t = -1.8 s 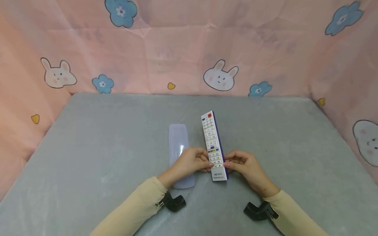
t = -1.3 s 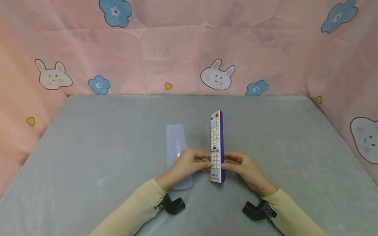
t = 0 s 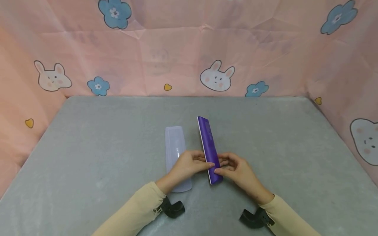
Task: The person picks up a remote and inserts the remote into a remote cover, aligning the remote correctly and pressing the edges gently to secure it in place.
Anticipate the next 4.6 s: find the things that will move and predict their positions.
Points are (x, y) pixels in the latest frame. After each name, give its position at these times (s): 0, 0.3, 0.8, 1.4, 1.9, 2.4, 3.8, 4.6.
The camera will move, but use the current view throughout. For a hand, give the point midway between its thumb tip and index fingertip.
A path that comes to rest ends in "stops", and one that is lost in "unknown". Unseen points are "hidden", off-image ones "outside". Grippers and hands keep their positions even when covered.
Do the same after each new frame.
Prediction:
right hand: (220, 162) (223, 160) (223, 161) (225, 159) (225, 160) (226, 161) (227, 161) (229, 158)

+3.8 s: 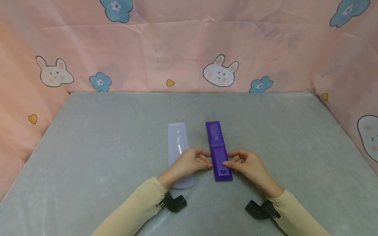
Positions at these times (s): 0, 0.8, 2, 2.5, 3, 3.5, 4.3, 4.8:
white and purple remote control: (219, 150) (218, 151) (209, 142) stops
left hand: (216, 161) (215, 158) (171, 149) (177, 155) (180, 154) (181, 157) (188, 154) (179, 149)
right hand: (230, 158) (232, 155) (195, 157) (195, 159) (197, 156) (196, 153) (189, 159) (196, 150)

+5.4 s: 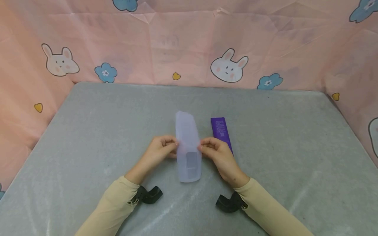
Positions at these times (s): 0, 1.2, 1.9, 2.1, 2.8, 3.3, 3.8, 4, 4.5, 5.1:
white and purple remote control: (223, 140) (223, 140) (223, 140) (223, 140) (223, 140) (223, 140) (226, 145) (226, 144) (230, 147) (228, 146)
right hand: (204, 146) (201, 151) (204, 147) (207, 144) (234, 141) (236, 143) (236, 145) (235, 146) (230, 151) (233, 152)

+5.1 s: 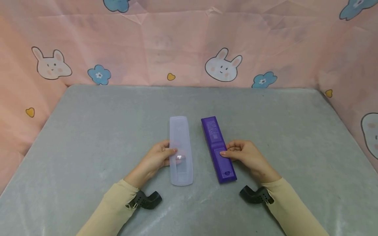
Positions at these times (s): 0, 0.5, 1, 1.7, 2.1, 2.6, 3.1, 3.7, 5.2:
white and purple remote control: (219, 149) (214, 151) (212, 152) (200, 168) (199, 167) (196, 167) (196, 168) (196, 170) (193, 166)
translucent silicone remote cover: (181, 151) (178, 143) (177, 140) (176, 136) (174, 135) (171, 131) (166, 128) stops
left hand: (183, 147) (180, 140) (180, 137) (179, 135) (181, 136) (176, 133) (172, 129) stops
right hand: (229, 152) (225, 155) (223, 157) (215, 171) (212, 171) (209, 171) (209, 172) (208, 173) (207, 168)

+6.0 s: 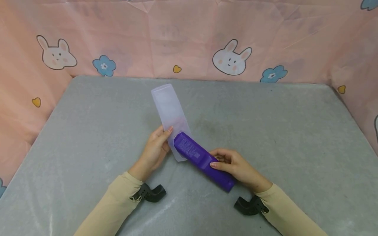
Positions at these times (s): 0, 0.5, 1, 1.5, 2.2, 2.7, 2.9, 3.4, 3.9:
white and purple remote control: (204, 162) (204, 158) (202, 159) (199, 158) (197, 159) (196, 158) (195, 158) (191, 155) (191, 152)
left hand: (180, 125) (178, 123) (181, 124) (184, 126) (187, 126) (191, 128) (190, 129) (184, 126) (184, 125)
right hand: (212, 161) (213, 157) (211, 158) (209, 158) (206, 160) (206, 160) (205, 160) (202, 166) (203, 165)

